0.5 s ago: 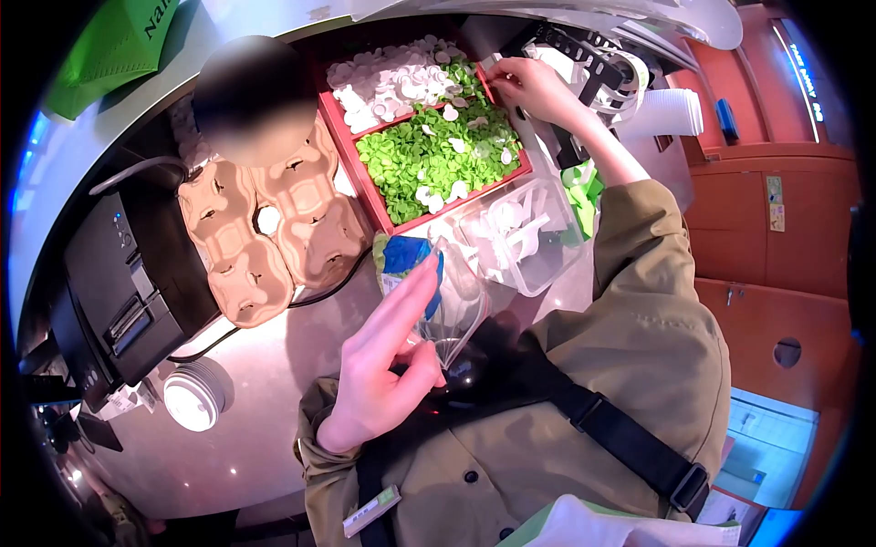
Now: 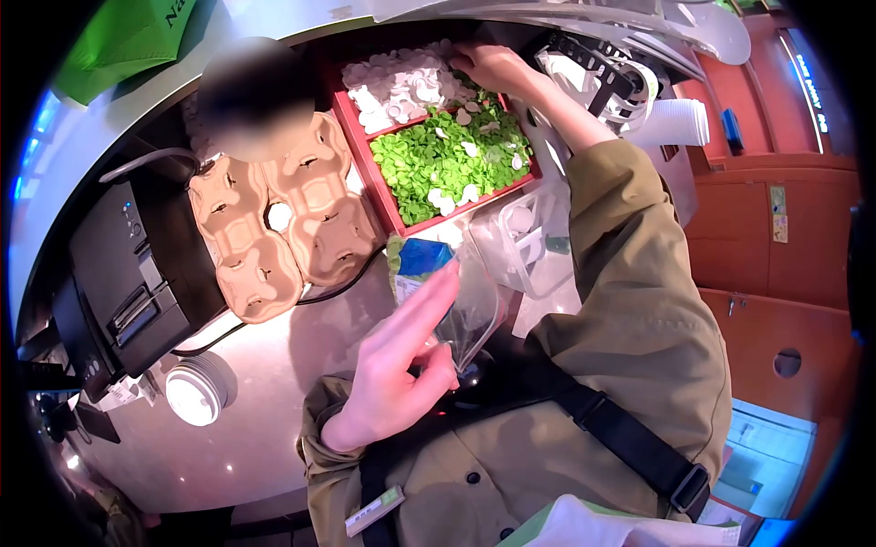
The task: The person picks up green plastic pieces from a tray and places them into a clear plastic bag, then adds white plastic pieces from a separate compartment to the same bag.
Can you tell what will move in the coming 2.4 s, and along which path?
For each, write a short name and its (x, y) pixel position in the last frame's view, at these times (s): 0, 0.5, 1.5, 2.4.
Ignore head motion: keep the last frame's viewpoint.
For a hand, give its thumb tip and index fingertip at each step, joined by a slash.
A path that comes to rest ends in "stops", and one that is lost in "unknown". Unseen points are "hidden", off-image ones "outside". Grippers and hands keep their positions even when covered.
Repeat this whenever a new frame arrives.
clear plastic bag with blue label: (443, 290) (440, 290) (389, 278) (398, 277)
left hand: (432, 351)/(456, 276) (436, 352)/(454, 275) (405, 350)/(414, 274) (399, 345)/(411, 264)
right hand: (447, 63)/(451, 50) (422, 81)/(426, 62) (366, 28)/(368, 13) (373, 12)/(373, 8)

